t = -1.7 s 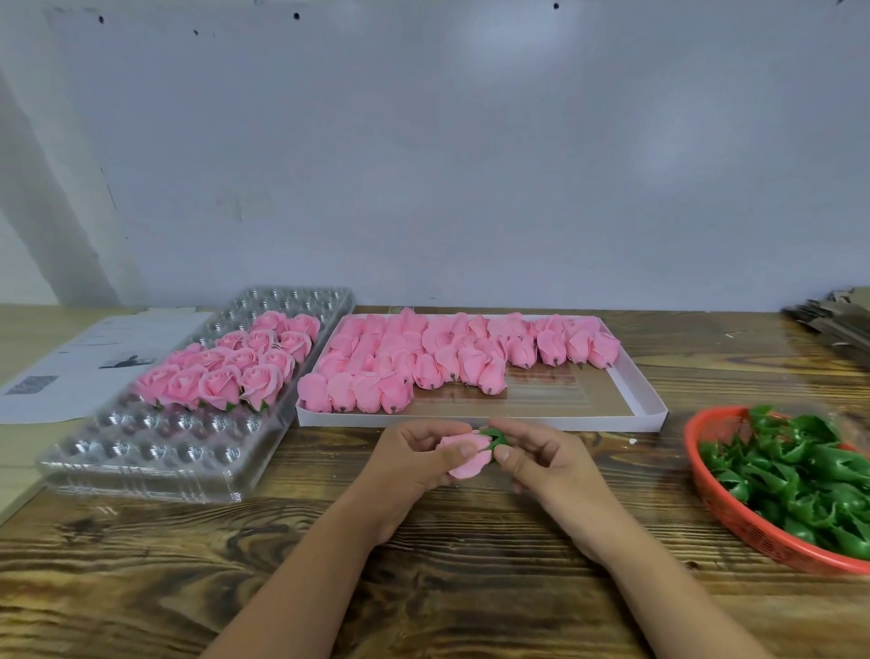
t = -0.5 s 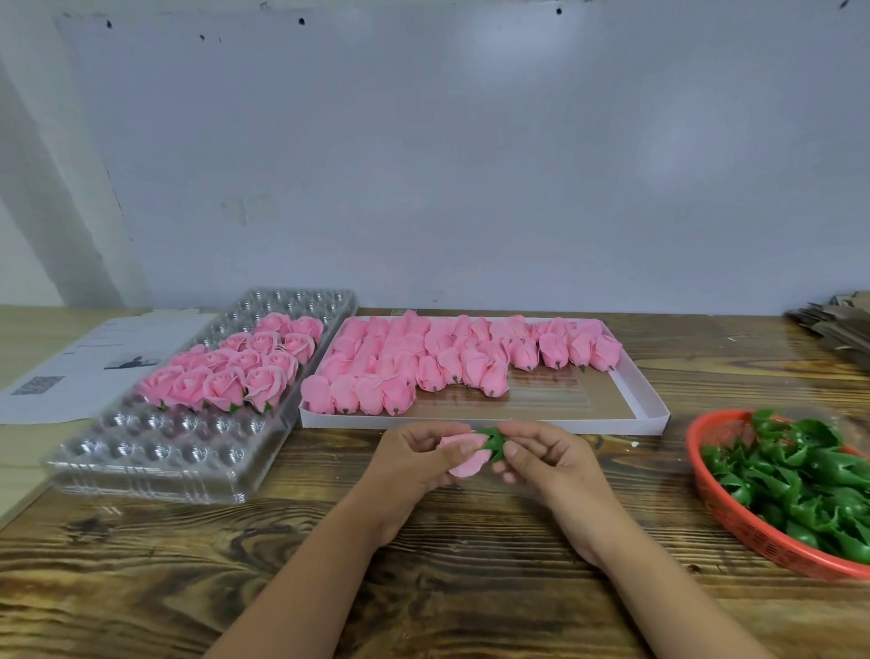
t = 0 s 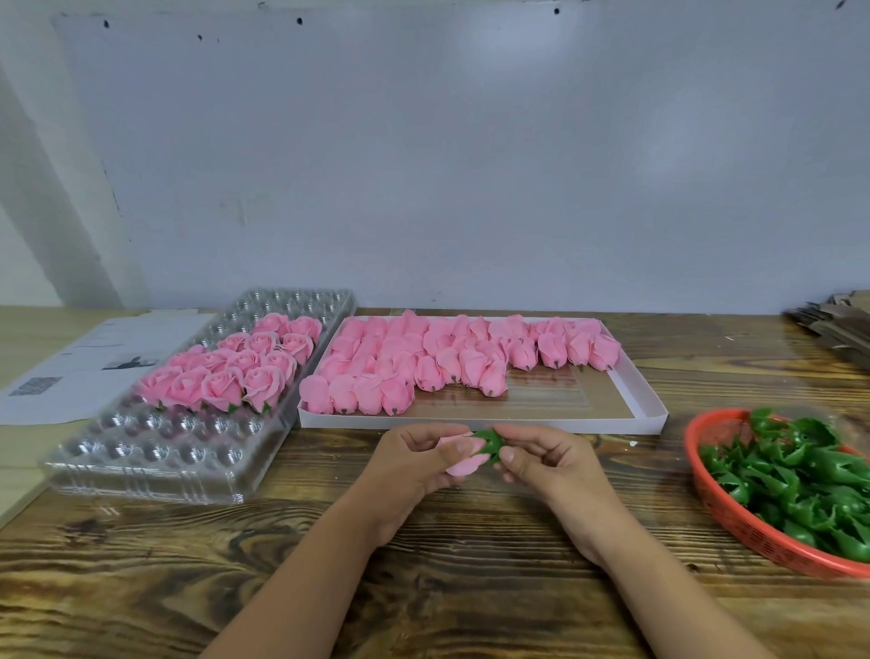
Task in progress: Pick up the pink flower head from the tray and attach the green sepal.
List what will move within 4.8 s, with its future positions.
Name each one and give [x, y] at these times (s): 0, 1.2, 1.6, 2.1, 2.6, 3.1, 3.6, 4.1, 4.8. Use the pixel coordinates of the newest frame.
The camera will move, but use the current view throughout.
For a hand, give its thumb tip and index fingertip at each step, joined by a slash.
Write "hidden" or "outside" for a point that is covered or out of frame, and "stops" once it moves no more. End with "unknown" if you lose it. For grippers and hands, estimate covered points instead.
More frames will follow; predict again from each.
right hand: [499, 457]/[491, 430] [500, 455]/[490, 436] [499, 450]/[487, 434] [508, 441]/[491, 428] [495, 455]/[491, 423] [495, 457]/[492, 431] [495, 452]/[491, 429] [496, 455]/[489, 430] [500, 443]/[488, 429]

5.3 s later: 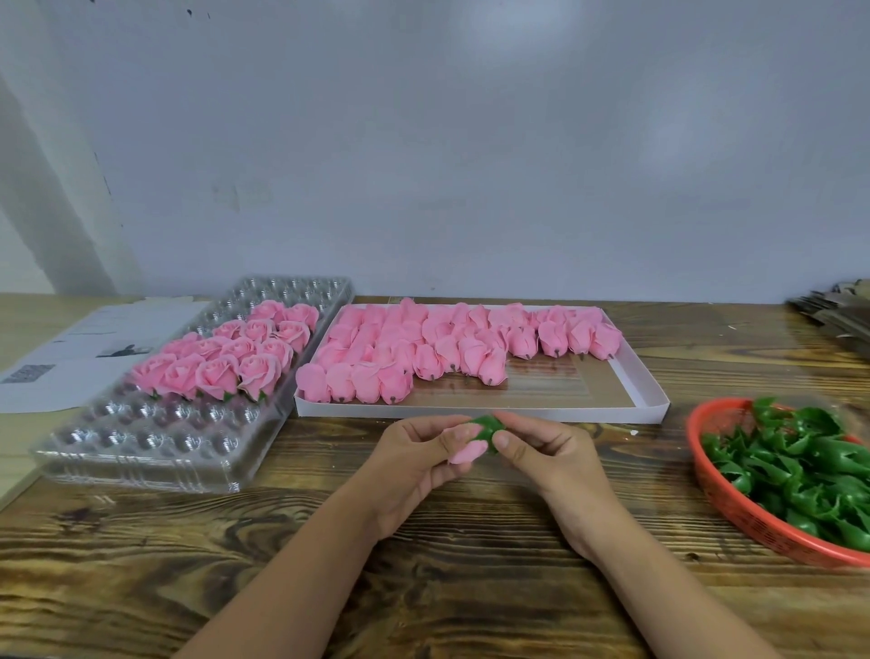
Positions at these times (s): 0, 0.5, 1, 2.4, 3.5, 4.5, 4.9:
green plastic sepal: [488, 429] [493, 428] [492, 426] [493, 422] [506, 428] [501, 432] [495, 434]
right hand: [497, 443]/[487, 415] [491, 447]/[490, 411] [497, 445]/[491, 411] [496, 432]/[486, 411] [516, 420]/[487, 440] [508, 427]/[481, 440] [499, 423]/[480, 439]

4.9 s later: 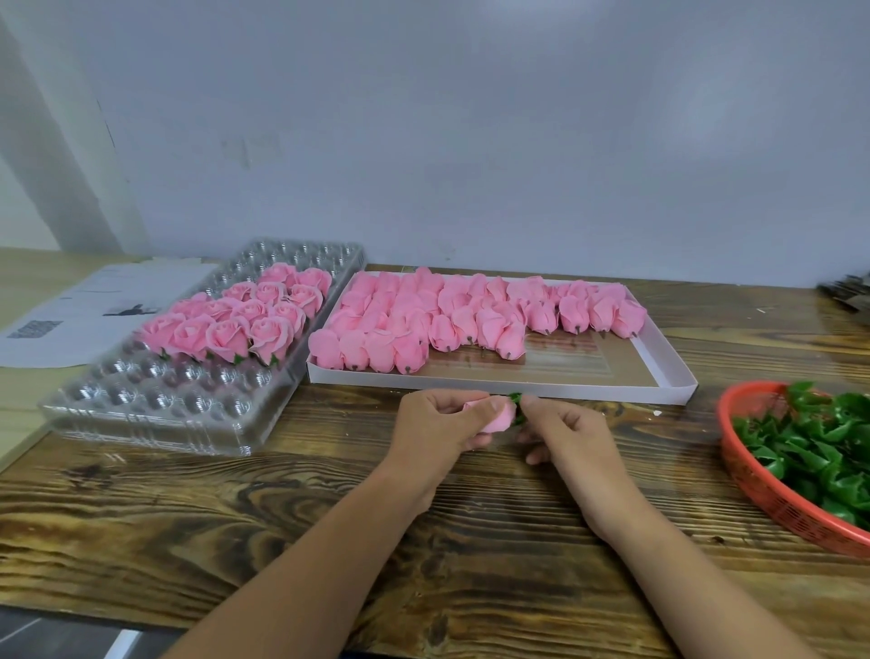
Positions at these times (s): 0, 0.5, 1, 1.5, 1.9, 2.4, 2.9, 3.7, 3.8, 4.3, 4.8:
right hand: [521, 397]/[501, 412] [536, 406]/[515, 433] [538, 405]/[512, 420] [537, 403]/[510, 423] [532, 408]/[512, 434] [538, 404]/[521, 437] [537, 406]/[521, 442] [523, 403]/[501, 426] [524, 403]/[509, 433] [526, 402]/[513, 433] [527, 394]/[507, 423]

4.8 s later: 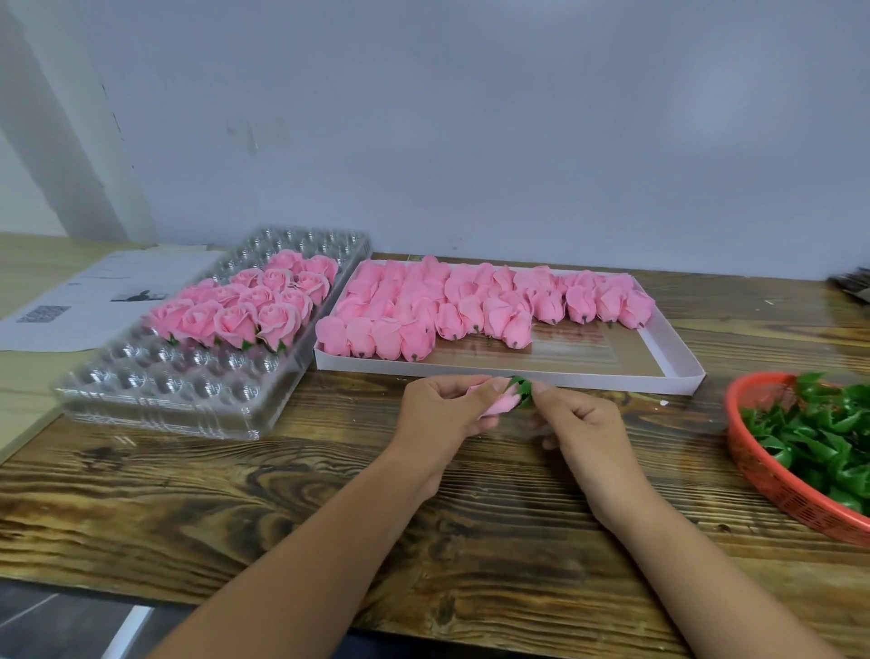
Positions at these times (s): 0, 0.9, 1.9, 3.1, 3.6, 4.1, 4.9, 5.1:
pink rose head: [499, 399] [505, 397] [503, 404] [518, 387] [488, 406] [495, 407] [506, 397] [491, 405]
left hand: [504, 382]/[505, 382] [503, 388]/[513, 375] [510, 399]/[509, 390] [528, 405]/[522, 360] [529, 405]/[541, 393] [512, 360]/[520, 353] [538, 392]/[533, 345] [536, 397]/[543, 378]
right hand: [534, 382]/[514, 410] [528, 386]/[516, 378] [535, 396]/[529, 404] [503, 414]/[493, 391] [487, 438]/[479, 426] [483, 430]/[473, 403] [489, 419]/[477, 400] [486, 431]/[480, 424]

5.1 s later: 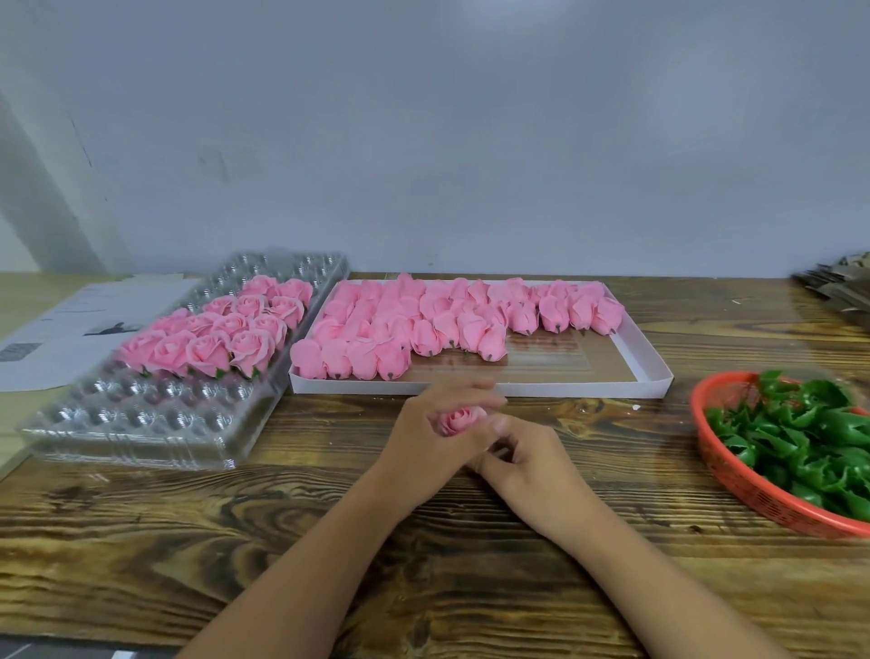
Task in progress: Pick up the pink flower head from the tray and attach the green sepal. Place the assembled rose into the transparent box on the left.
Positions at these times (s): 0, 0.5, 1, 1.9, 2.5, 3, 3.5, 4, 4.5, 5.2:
pink rose head: [461, 421] [469, 418] [480, 402] [485, 400] [460, 387] [102, 334] [88, 367] [87, 371] stops
left hand: [502, 411]/[509, 392] [515, 431]/[506, 387] [499, 427]/[487, 376] [500, 430]/[482, 371] [474, 409]/[465, 371] [140, 337]/[117, 327] [113, 368]/[92, 363] [113, 375]/[91, 374] [110, 385]/[95, 395] [189, 346]/[183, 327]
right hand: [459, 447]/[451, 440] [470, 440]/[451, 419] [481, 428]/[477, 414] [482, 434]/[483, 425] [477, 448]/[464, 414] [485, 438]/[473, 404] stops

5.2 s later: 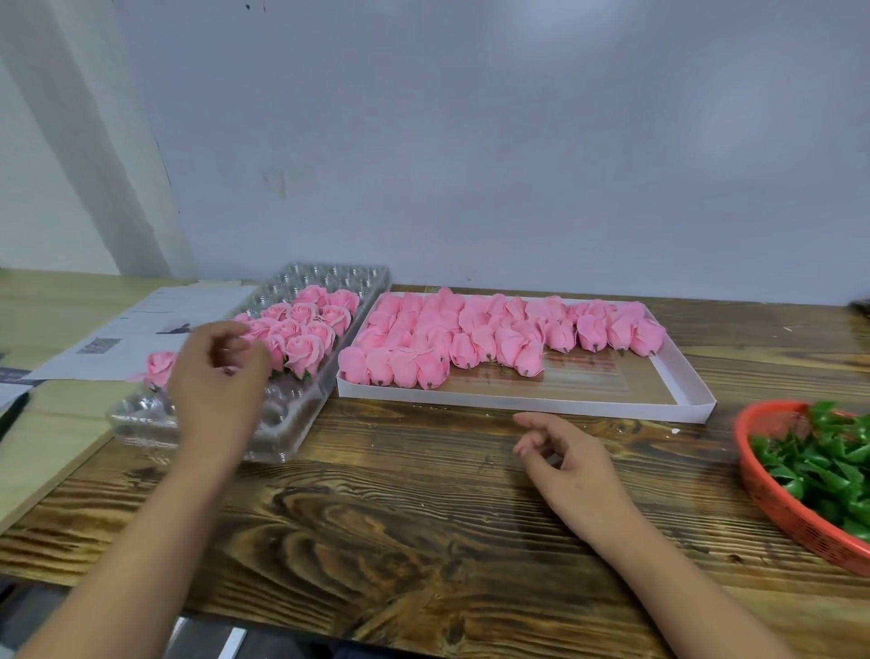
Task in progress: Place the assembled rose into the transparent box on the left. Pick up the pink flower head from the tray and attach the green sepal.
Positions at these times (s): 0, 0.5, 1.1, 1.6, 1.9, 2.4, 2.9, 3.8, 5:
pink rose head: [529, 360] [529, 360] [529, 360] [529, 360] [525, 359] [527, 360] [547, 365] [499, 391] [478, 410]
left hand: [256, 347]/[252, 330] [435, 412]/[434, 419] [442, 423]/[438, 429] [438, 418]/[435, 425] [437, 417]/[434, 425] [435, 415]/[433, 422] [434, 414]/[432, 421] [528, 398]/[538, 398] [524, 383]/[546, 395]
right hand: [521, 448]/[510, 419] [521, 447]/[510, 417] [543, 374]/[548, 380] [526, 355]/[538, 357] [526, 357]/[534, 353] [531, 365]/[542, 357] [545, 366]/[566, 361] [500, 415]/[507, 401] [486, 441]/[474, 433]

